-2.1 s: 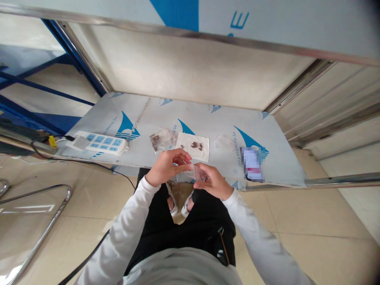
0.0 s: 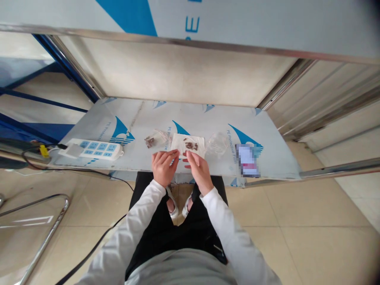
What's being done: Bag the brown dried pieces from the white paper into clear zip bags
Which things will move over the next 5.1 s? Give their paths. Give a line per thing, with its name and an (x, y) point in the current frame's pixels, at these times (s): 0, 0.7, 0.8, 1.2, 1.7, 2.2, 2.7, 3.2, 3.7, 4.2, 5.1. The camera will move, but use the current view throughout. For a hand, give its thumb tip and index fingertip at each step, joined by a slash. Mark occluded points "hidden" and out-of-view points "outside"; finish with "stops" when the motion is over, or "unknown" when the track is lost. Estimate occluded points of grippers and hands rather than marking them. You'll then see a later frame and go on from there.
small clear zip bag: (178, 158) (178, 165) (179, 168) (185, 172) (186, 178) (188, 168) (188, 144) (188, 142) (210, 142) (222, 142) hidden
left hand: (175, 156)/(178, 153) (177, 164)/(180, 166) (178, 166)/(181, 168) (180, 175)/(180, 178) (181, 173)/(181, 181) (179, 166)/(178, 171) (165, 156)/(166, 163) (169, 161)/(170, 162) (169, 163)/(170, 163) (167, 159)/(168, 159) (157, 147)/(158, 147)
right hand: (189, 154)/(186, 153) (181, 167)/(176, 165) (182, 168)/(178, 167) (194, 170)/(187, 169) (184, 197)/(188, 162) (185, 180)/(185, 163) (187, 149)/(190, 142) (190, 149)/(191, 140) (204, 142)/(210, 133) (215, 143)/(224, 136) (177, 149)/(175, 146)

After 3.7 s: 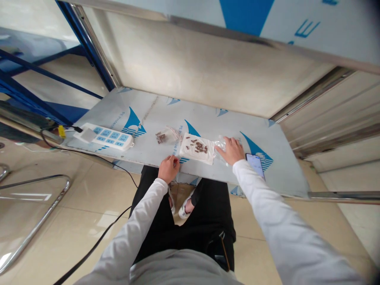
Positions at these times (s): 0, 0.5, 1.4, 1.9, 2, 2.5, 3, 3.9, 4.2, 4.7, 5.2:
small clear zip bag: (221, 146) (232, 147) hidden hidden hidden hidden hidden hidden hidden hidden hidden
small clear zip bag: hidden hidden hidden (164, 146) (165, 145) (167, 145) (166, 138) (180, 172) (181, 174) (188, 177) (191, 184)
left hand: (177, 161)/(178, 161) (177, 157)/(177, 157) (167, 143)/(167, 143) (166, 148)/(166, 147) (168, 150)/(167, 150) (167, 138)/(166, 142) (172, 137)/(171, 137) (182, 173)/(178, 177) (181, 170)/(180, 175) (190, 175)/(189, 175) (192, 181)/(191, 185)
right hand: (215, 145)/(222, 137) (225, 147)/(234, 141) (189, 148)/(186, 145) (176, 143)/(175, 146) (172, 142)/(172, 146) (169, 140)/(170, 143) (184, 135)/(180, 132) (198, 161)/(194, 158) (183, 169)/(177, 172) (193, 180)/(185, 173) (193, 185)/(189, 193)

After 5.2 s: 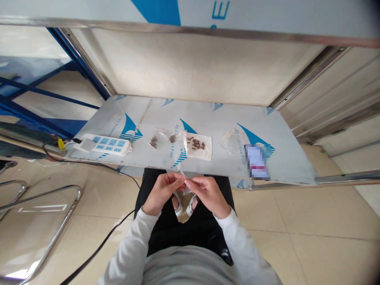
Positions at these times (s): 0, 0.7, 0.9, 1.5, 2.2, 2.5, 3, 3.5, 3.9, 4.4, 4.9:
small clear zip bag: (184, 182) (198, 182) (201, 181) (201, 173) (195, 141) (197, 140) (220, 137) (226, 139) hidden hidden hidden
small clear zip bag: (156, 140) (156, 140) (156, 140) (156, 140) (156, 140) (156, 140) (154, 144) (156, 147) (180, 168) (190, 172) (190, 172)
left hand: (186, 179)/(186, 183) (193, 180)/(191, 188) (195, 176)/(195, 184) (191, 168)/(187, 177) (163, 176)/(163, 184) (165, 179)/(165, 187) (156, 149)/(151, 146) (155, 147)/(152, 149) (173, 165)/(168, 163) (187, 165)/(188, 167) (195, 171)/(196, 171)
right hand: (187, 183)/(184, 192) (200, 187)/(201, 168) (195, 210)/(195, 168) (201, 181)/(199, 168) (200, 148)/(200, 139) (204, 148)/(200, 139) (215, 139)/(221, 131) (204, 146)/(207, 136) (184, 164)/(184, 164) (192, 176)/(194, 163) (197, 178)/(194, 172)

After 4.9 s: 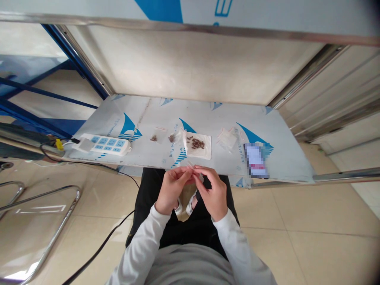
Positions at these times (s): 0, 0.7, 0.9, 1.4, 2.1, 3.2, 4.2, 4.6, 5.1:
small clear zip bag: (191, 171) (198, 177) (200, 184) (199, 185) (195, 142) (196, 141) (205, 134) (189, 139) (193, 137)
left hand: (195, 170)/(196, 171) (192, 180)/(189, 185) (197, 180)/(195, 185) (195, 177)/(191, 183) (168, 169)/(167, 180) (169, 175)/(169, 184) (174, 174)/(172, 183) (171, 176)/(171, 184) (169, 176)/(169, 184)
right hand: (198, 177)/(195, 172) (206, 173)/(204, 172) (198, 203)/(198, 164) (199, 196)/(197, 177) (199, 148)/(200, 138) (200, 143)/(194, 138) (208, 139)/(204, 130) (192, 138)/(192, 140) (194, 135)/(193, 138)

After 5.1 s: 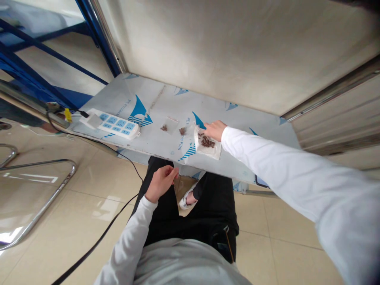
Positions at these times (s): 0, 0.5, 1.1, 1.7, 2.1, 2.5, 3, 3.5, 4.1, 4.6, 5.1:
small clear zip bag: (207, 134) (239, 139) (247, 142) hidden hidden hidden hidden hidden hidden hidden hidden
small clear zip bag: (188, 131) (188, 131) (179, 131) (203, 160) (198, 173) (198, 188) (206, 195) (214, 192) (210, 137) (208, 137) (212, 137)
left hand: (179, 168)/(177, 177) (174, 149)/(173, 153) (181, 131)/(180, 128) (205, 164)/(203, 163) (202, 176)/(201, 178) (205, 188)/(202, 195) (204, 190)/(204, 198) (205, 188)/(200, 198) (183, 183)/(181, 196) (179, 183)/(177, 194) (180, 184)/(178, 194)
right hand: (209, 132)/(206, 135) (234, 142)/(243, 131) (237, 163)/(240, 153) (210, 166)/(202, 159) (203, 186)/(202, 174) (205, 195)/(198, 195) (205, 212)/(215, 173) (210, 208)/(208, 190) (213, 143)/(212, 135) (215, 141)/(208, 133) (218, 139)/(214, 132)

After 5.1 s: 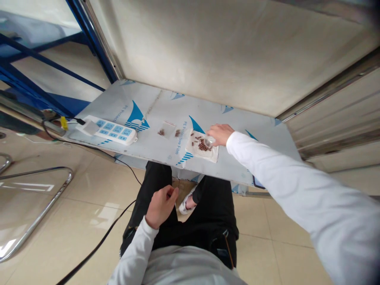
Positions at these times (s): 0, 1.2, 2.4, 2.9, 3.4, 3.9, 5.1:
small clear zip bag: (209, 141) (249, 145) hidden hidden hidden hidden hidden
small clear zip bag: (179, 131) (185, 133) (201, 196) (209, 196) (216, 205) (209, 144) (234, 138)
left hand: (178, 189)/(177, 199) (189, 140)/(186, 137) (208, 193)/(204, 198) (208, 199)/(204, 206) (211, 200)/(209, 210) (185, 179)/(184, 194) (171, 136)/(169, 132)
right hand: (215, 142)/(211, 136) (240, 192)/(239, 184) (205, 208)/(203, 193) (219, 197)/(212, 200) (212, 228)/(204, 195) (211, 150)/(211, 142) (226, 142)/(241, 127)

